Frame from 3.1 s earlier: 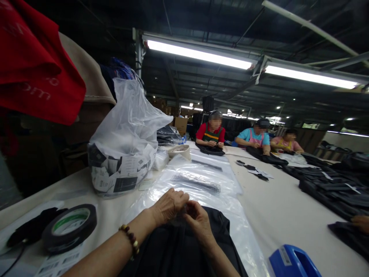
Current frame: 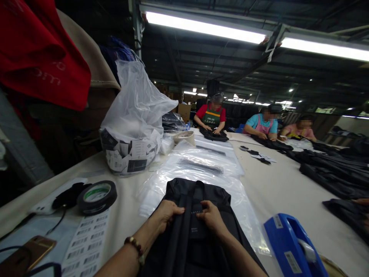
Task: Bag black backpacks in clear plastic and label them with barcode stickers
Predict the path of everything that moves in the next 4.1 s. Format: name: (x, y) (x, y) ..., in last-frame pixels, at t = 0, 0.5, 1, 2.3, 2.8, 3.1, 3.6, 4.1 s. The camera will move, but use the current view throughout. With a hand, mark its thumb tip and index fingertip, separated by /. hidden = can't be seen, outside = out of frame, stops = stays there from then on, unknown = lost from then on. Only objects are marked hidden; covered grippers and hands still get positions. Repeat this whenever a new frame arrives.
black backpack: (191, 232) (193, 232) (202, 236) (201, 216) (200, 218) (198, 203) (204, 202) (215, 199)
left hand: (182, 209)/(176, 212) (176, 210)/(174, 205) (165, 210)/(171, 205) (165, 211)/(168, 203) (175, 193)/(174, 189) (192, 179)/(189, 178) (207, 175)/(198, 183) (219, 204)/(202, 199)
right hand: (198, 215)/(198, 204) (207, 211)/(203, 202) outside unknown

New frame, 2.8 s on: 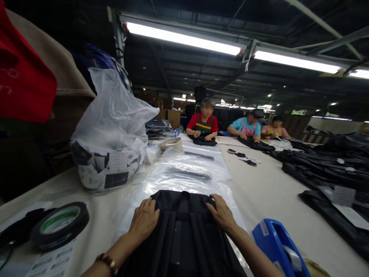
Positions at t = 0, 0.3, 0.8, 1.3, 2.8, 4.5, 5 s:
black backpack: (182, 237) (181, 214) (184, 212) (190, 208) (186, 208) (177, 222) (177, 222)
left hand: (157, 209)/(157, 203) (177, 190)/(175, 188) (191, 185)/(182, 194) (199, 220)/(183, 214) (195, 211)/(183, 215) (143, 196)/(136, 198) (141, 210)/(142, 208)
right hand: (209, 203)/(208, 197) (200, 191)/(202, 192) (200, 187)/(203, 198) (206, 218)/(201, 206) (197, 183)/(198, 192) (235, 215)/(229, 212) (211, 212)/(209, 203)

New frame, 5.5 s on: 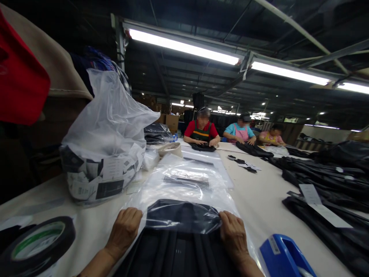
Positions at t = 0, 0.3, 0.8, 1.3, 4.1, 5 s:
clear plastic packing bag: (183, 200) (185, 201) (185, 200) (184, 199) (180, 268) hidden
left hand: (137, 214)/(139, 222) (137, 221)/(136, 228) (121, 222)/(126, 224) (131, 217)/(132, 217) unknown
right hand: (226, 220)/(219, 214) (238, 223)/(232, 218) (239, 227)/(235, 225) (237, 212)/(233, 216) outside unknown

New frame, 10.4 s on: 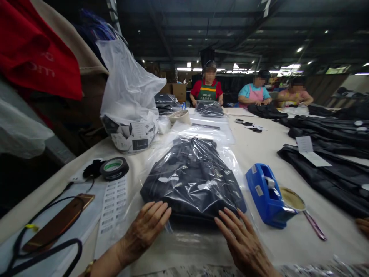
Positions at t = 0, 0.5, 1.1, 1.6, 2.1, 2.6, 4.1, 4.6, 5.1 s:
left hand: (156, 221)/(171, 212) (152, 221)/(167, 221) (201, 237)/(208, 233) (205, 229)/(211, 228) (206, 237)/(210, 230) (215, 268)/(214, 233) (204, 216)/(217, 221) stops
right hand: (235, 234)/(216, 221) (237, 237)/(224, 229) (237, 237)/(226, 227) (250, 270)/(235, 255) (251, 269)/(237, 253) (242, 245)/(238, 251) (261, 218)/(257, 215) (296, 206)/(293, 209) (294, 200)/(292, 208)

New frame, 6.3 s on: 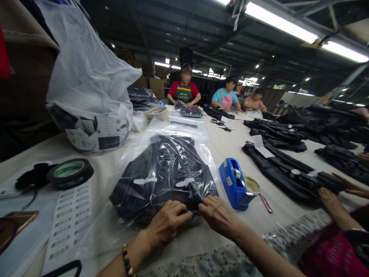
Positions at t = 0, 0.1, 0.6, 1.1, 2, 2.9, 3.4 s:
left hand: (182, 218)/(192, 216) (182, 219)/(192, 217) (181, 217)/(191, 216) (182, 218)/(191, 215) (103, 243)/(114, 244) (114, 212)/(111, 221) (111, 214)/(116, 216)
right hand: (205, 210)/(203, 216) (203, 209)/(202, 214) (203, 207)/(209, 205) (208, 224)/(198, 213) (202, 228)/(194, 217) (202, 227)/(194, 215) (252, 192)/(253, 190)

